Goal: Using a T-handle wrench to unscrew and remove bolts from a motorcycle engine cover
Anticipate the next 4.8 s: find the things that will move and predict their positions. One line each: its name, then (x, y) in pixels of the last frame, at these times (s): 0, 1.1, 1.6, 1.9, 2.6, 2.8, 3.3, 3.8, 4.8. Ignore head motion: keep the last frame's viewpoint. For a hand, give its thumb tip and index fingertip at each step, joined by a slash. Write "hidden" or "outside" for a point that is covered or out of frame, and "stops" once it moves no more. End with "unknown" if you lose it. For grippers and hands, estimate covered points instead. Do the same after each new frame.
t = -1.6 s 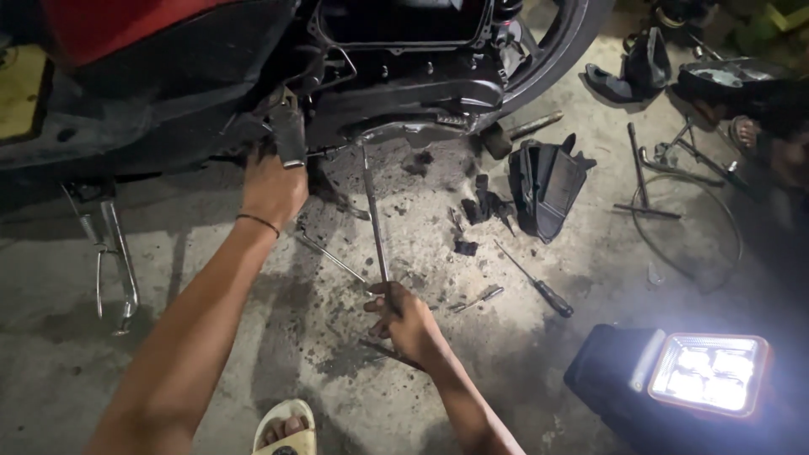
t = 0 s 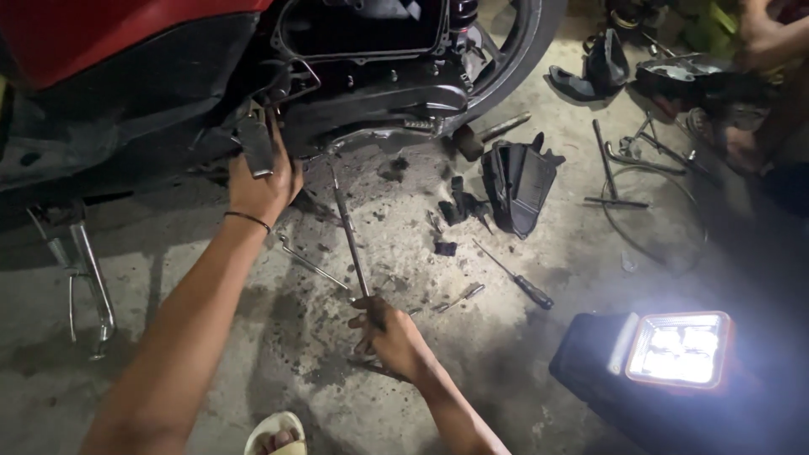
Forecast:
long metal T-handle wrench: (356, 265) (313, 247) (309, 240) (303, 236) (289, 237) (283, 237) (276, 241) (282, 237) (290, 243)
left hand: (293, 160)/(274, 110) (274, 179)/(259, 154) (265, 175)/(262, 171) (271, 175)/(266, 174) (281, 172)/(266, 146) (279, 175)/(262, 151) (280, 174)/(267, 152) (277, 172)/(264, 151) (287, 193)/(295, 191)
right hand: (364, 322)/(354, 308) (324, 291)/(317, 283) (308, 269)/(305, 263) (303, 267)/(302, 260) (281, 242)/(278, 244) (273, 241)/(261, 243) (273, 243)/(276, 237) (281, 242)/(275, 236) (284, 252)/(289, 258)

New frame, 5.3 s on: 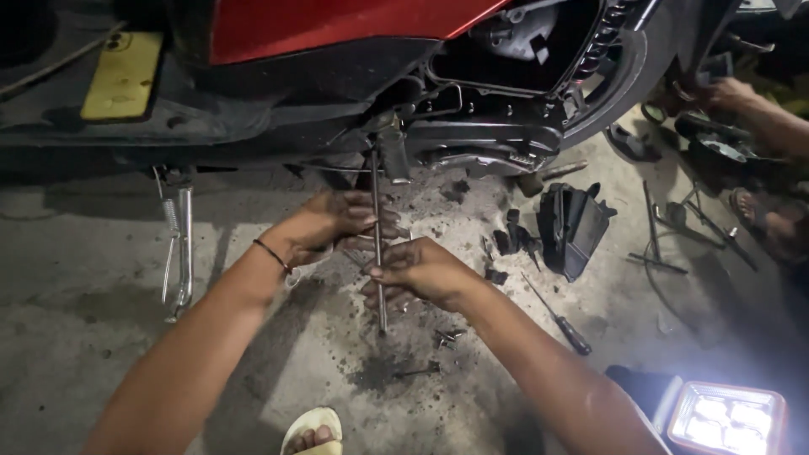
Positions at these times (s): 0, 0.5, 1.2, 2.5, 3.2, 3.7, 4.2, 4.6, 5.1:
long metal T-handle wrench: (379, 253) (386, 252) (372, 249) (385, 257) (414, 272) (402, 274) (416, 278) (414, 258) (403, 235)
left hand: (379, 220)/(386, 202) (394, 209)/(385, 198) (378, 149)/(382, 145) (365, 147)/(372, 142) (376, 142)/(386, 145) (378, 148)/(386, 150) (374, 148)/(381, 151) (371, 148)/(377, 151) (367, 147)/(373, 150)
right hand: (368, 276)/(371, 274) (363, 274)/(370, 271) (360, 262)/(371, 257) (385, 322)/(396, 282) (432, 339)/(421, 330) (445, 333)/(420, 327) (432, 333)/(422, 321) (423, 303)/(421, 287) (397, 268)/(402, 253)

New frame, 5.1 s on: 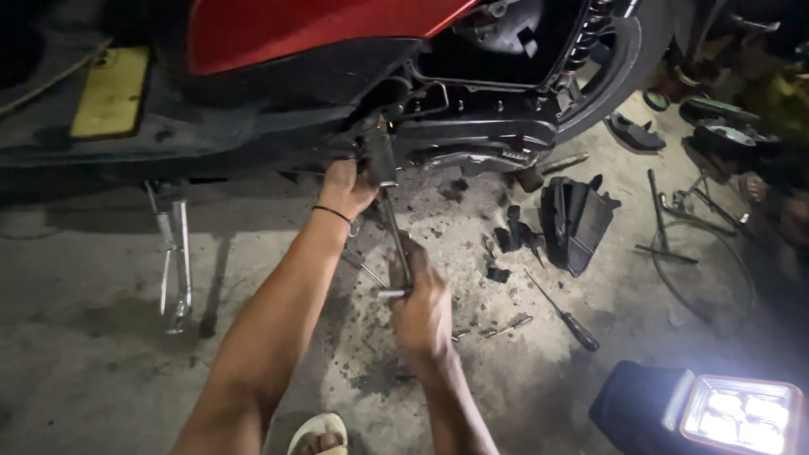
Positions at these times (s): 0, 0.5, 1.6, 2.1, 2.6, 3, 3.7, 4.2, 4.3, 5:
long metal T-handle wrench: (394, 231) (384, 256) (396, 235) (398, 230) (399, 232) (412, 251) (421, 305) (418, 320) stops
left hand: (361, 147)/(367, 149) (360, 136)/(368, 139) (349, 145)/(353, 140) (348, 138)/(355, 132) (347, 134)/(357, 127) (358, 149)/(350, 150) (375, 175)/(372, 156) (389, 153)/(389, 163) (386, 165)/(390, 148) (400, 173)/(374, 186)
right hand: (388, 265)/(393, 249) (396, 306)/(397, 289) (406, 279)/(411, 260) (405, 275)/(404, 260) (407, 279)/(408, 267) (445, 305)/(439, 296) (447, 329)/(439, 328) (455, 352)/(455, 367) stops

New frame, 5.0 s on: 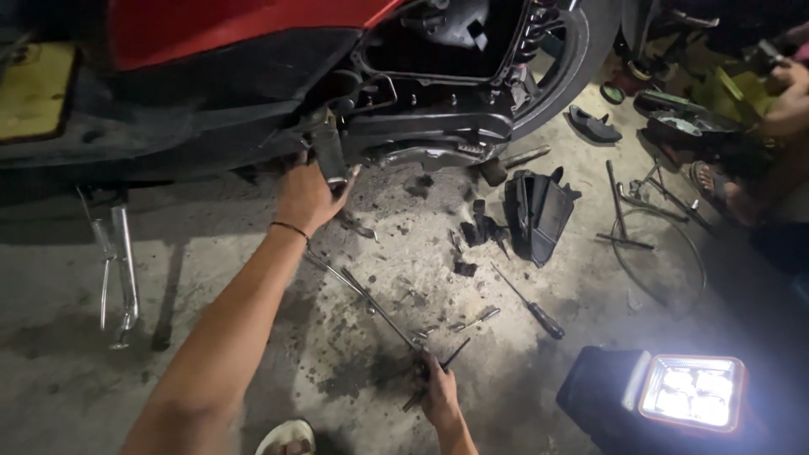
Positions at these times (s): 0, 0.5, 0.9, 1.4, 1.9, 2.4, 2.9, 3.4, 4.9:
long metal T-handle wrench: (389, 321) (369, 277) (372, 247) (360, 239) (344, 241) (346, 240) (354, 234) (348, 240) (336, 254)
left hand: (359, 171)/(332, 185) (326, 158)/(333, 157) (314, 153)/(311, 181) (312, 152)/(307, 182) (308, 152)/(297, 178) (307, 148)/(311, 168) (310, 159)/(316, 156) (303, 152)/(315, 152) (340, 229)/(341, 223)
right hand: (427, 351)/(422, 360) (395, 320)/(383, 329) (388, 291)/(378, 283) (379, 281)/(374, 277) (352, 291)/(358, 276) (355, 286)/(358, 276) (368, 271)/(367, 267) (362, 275)/(349, 273) (322, 344)/(341, 310)

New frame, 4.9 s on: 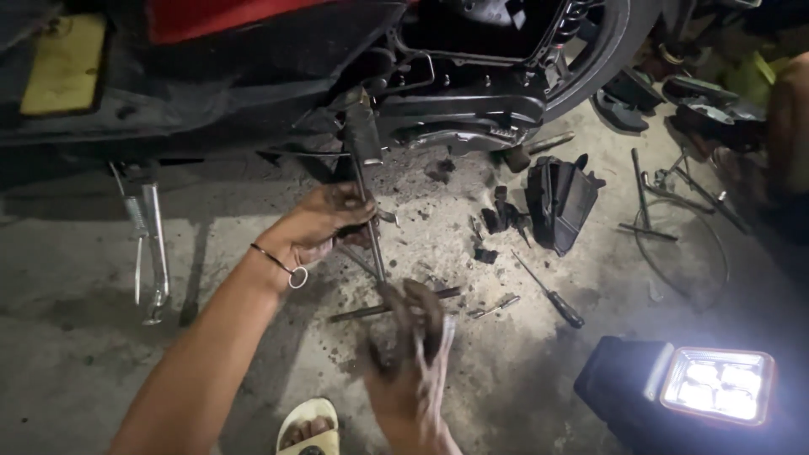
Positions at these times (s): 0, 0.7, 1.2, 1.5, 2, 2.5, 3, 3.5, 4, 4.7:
long metal T-handle wrench: (373, 235) (373, 238) (369, 241) (373, 234) (375, 237) (398, 230) stops
left hand: (374, 211)/(374, 205) (368, 208)/(372, 201) (366, 216)/(371, 203) (373, 215)/(373, 205) (369, 206)/(378, 197) (377, 188)/(388, 186) (377, 181)/(382, 177) (372, 182)/(375, 182) stops
right hand: (363, 325)/(385, 291) (387, 308)/(390, 283) (388, 311)/(353, 342) (391, 311)/(373, 322) (404, 304)/(360, 338) (425, 285)/(409, 314) (429, 315)/(428, 296) (424, 289)/(423, 308) (429, 300)/(422, 307) (424, 301)/(420, 297)

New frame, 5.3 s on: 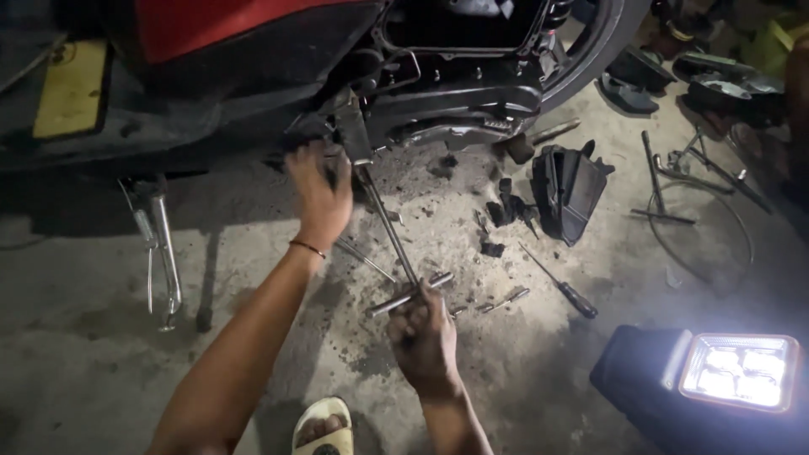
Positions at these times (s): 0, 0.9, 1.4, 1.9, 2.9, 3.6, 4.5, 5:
long metal T-handle wrench: (388, 227) (412, 224) (426, 277) (433, 275) (497, 278) (498, 282) (453, 282) (444, 284)
small metal bolt: hidden hidden hidden hidden hidden (408, 266) (363, 245) (354, 247)
left hand: (348, 165)/(333, 146) (347, 153)/(343, 149) (333, 146)/(335, 151) (333, 168)/(337, 165) (445, 318)/(446, 316) (407, 266)/(410, 261) (368, 240)/(368, 235) (364, 246)/(365, 239)
right hand: (422, 287)/(408, 300) (426, 306)/(423, 301) (433, 347)/(431, 328) (435, 341)/(439, 321) (531, 300)/(524, 304) (546, 307)/(537, 303) (522, 298)/(517, 291) (517, 300)/(511, 294)

